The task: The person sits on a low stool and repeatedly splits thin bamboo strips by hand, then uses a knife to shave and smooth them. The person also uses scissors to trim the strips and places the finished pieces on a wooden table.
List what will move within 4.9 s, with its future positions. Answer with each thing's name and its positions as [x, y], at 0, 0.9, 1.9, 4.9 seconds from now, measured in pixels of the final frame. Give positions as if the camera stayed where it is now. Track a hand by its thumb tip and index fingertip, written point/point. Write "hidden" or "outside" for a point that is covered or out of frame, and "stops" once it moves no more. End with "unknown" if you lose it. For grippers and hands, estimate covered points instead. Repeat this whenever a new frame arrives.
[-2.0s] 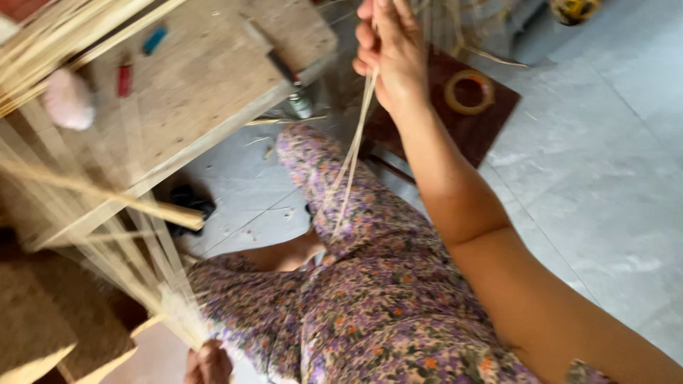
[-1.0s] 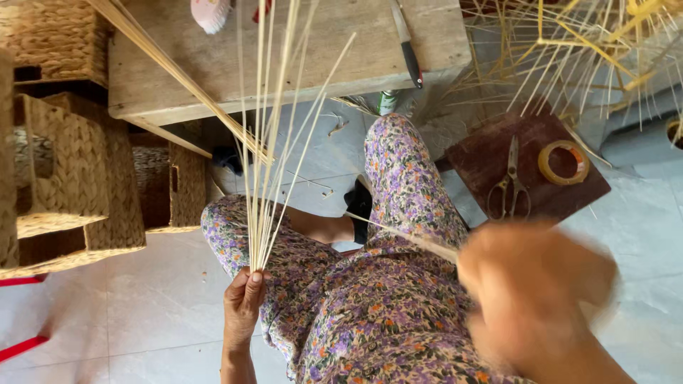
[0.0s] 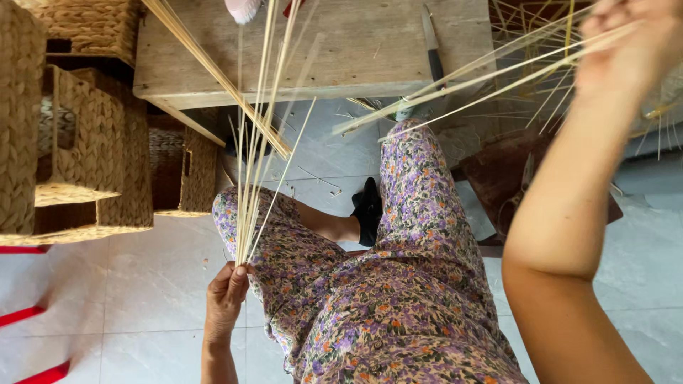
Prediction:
fanned bunch of thin pale bamboo strips: [261, 144] [342, 144] [308, 128] [304, 135]
small bunch of long pale bamboo strips: [502, 73] [448, 91] [475, 65] [517, 42]
left hand: [244, 268]/[256, 272] [278, 265]/[290, 271] [277, 258]/[289, 265] [276, 242]/[286, 244]
right hand: outside/[645, 3] outside/[437, 15] outside outside

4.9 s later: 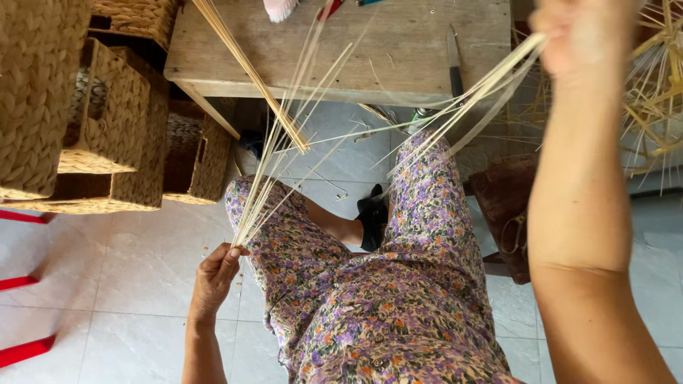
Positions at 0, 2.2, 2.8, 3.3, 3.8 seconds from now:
fanned bunch of thin pale bamboo strips: [280, 149] [427, 46] stops
small bunch of long pale bamboo strips: [486, 87] [550, 29] hidden hidden [354, 46]
left hand: [237, 251]/[248, 254] [529, 86]/[540, 66] unknown

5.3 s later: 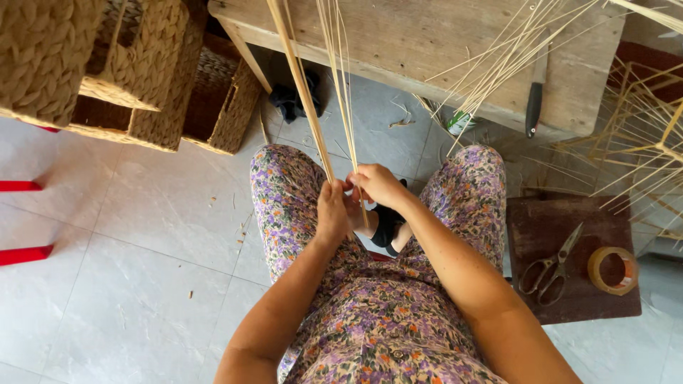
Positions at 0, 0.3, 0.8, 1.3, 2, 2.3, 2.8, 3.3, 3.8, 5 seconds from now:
small bunch of long pale bamboo strips: [341, 91] [339, 101] [338, 107] [340, 111] [392, 72] hidden hidden hidden hidden hidden
thick bundle of tan bamboo strips: [301, 85] [304, 93] [307, 104] [307, 110] [375, 79] [436, 21] outside outside [401, 46] [389, 151]
left hand: [338, 180]/[346, 184] [347, 191]/[355, 195] [346, 192]/[356, 195] [344, 193]/[354, 194] [377, 103]/[395, 96] [434, 41]/[450, 46] [438, 22]/[446, 18] [422, 41]/[430, 51] [335, 191]/[338, 206] [276, 299]/[283, 286]
right hand: [352, 177]/[352, 184] [353, 189]/[351, 190] [352, 194]/[346, 192] [350, 193]/[344, 190] [378, 101]/[379, 87] [445, 10]/[430, 8] [440, 9]/outside [424, 31]/[417, 27] [371, 129]/[366, 133] [406, 166]/[401, 165]

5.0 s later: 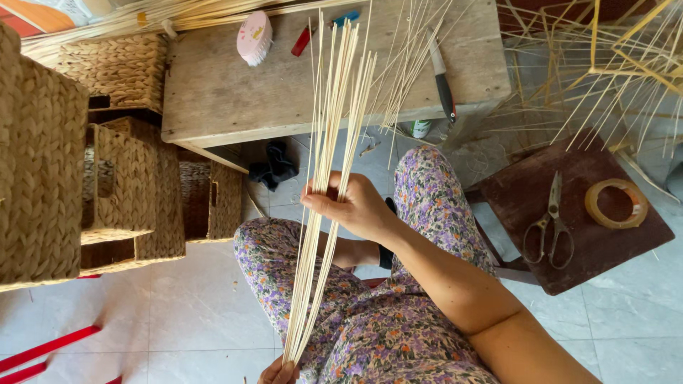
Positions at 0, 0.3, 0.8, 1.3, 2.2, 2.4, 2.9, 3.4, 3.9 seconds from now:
thick bundle of tan bamboo strips: [326, 187] [333, 192] [348, 198] [348, 213] [348, 216] [339, 224] [344, 230] [334, 179] [325, 181]
left hand: [295, 357]/[299, 342] [295, 364]/[305, 354] [294, 366]/[302, 359] [294, 366]/[304, 355] [302, 367]/[309, 356] [300, 370]/[299, 355] [334, 275]/[336, 258] [337, 246]/[349, 253] [332, 249]/[343, 258]
right hand: [307, 202]/[306, 202] [316, 197]/[315, 196] [337, 183]/[330, 191] [334, 214]/[327, 218] [330, 219]/[321, 226] [333, 215]/[325, 222] [331, 224]/[324, 228] [334, 211]/[329, 174] [356, 207]/[358, 159]

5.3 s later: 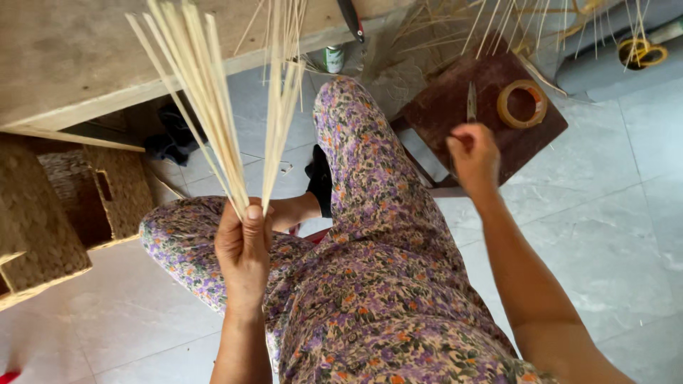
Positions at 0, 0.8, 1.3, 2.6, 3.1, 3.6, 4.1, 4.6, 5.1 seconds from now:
thick bundle of tan bamboo strips: [219, 123] [271, 133] [323, 138] [273, 108] [276, 108] [285, 106] [266, 107] [280, 91] [268, 92]
slim bunch of pale bamboo strips: hidden hidden hidden hidden hidden [328, 127] [322, 128] [313, 114] [297, 108]
metal scissors: [471, 119] [469, 118] [469, 20] [478, 126] [481, 131] stops
left hand: [255, 209]/[267, 215] [279, 209]/[283, 211] [309, 216]/[312, 211] [286, 200]/[292, 202] [287, 202]/[292, 205] [294, 208]/[304, 212] [283, 203]/[299, 202] [280, 189]/[291, 190] [273, 182]/[284, 185]
right hand: [447, 140]/[454, 133] [465, 149]/[462, 115] [425, 70]/[450, 9] [470, 142]/[488, 119] [412, 132]/[404, 108] [320, 138]/[311, 129] [309, 136]/[311, 127] [300, 121]/[299, 118] [283, 132]/[281, 124]

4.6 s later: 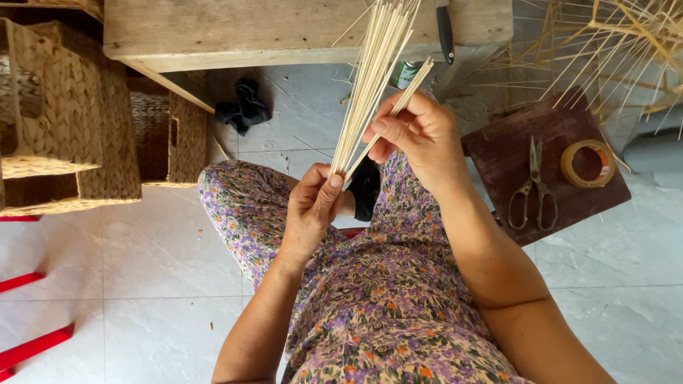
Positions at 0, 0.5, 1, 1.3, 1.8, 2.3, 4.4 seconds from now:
thick bundle of tan bamboo strips: [365, 91] [353, 88] [346, 87] [350, 90] [344, 88] [257, 130] hidden
slim bunch of pale bamboo strips: [390, 117] [376, 109] [378, 110] [399, 90] [378, 105] [404, 112] [438, 93]
left hand: [337, 177]/[345, 182] [332, 169]/[339, 175] [329, 163]/[335, 171] [335, 166]/[334, 172] [329, 164]/[330, 171] [267, 155]/[272, 160] unknown
right hand: [378, 120]/[377, 117] [359, 126]/[359, 119] [370, 107]/[367, 103] [395, 80]/[391, 74] [353, 137]/[346, 139] [466, 52]/[460, 53] [443, 85]/[438, 84]

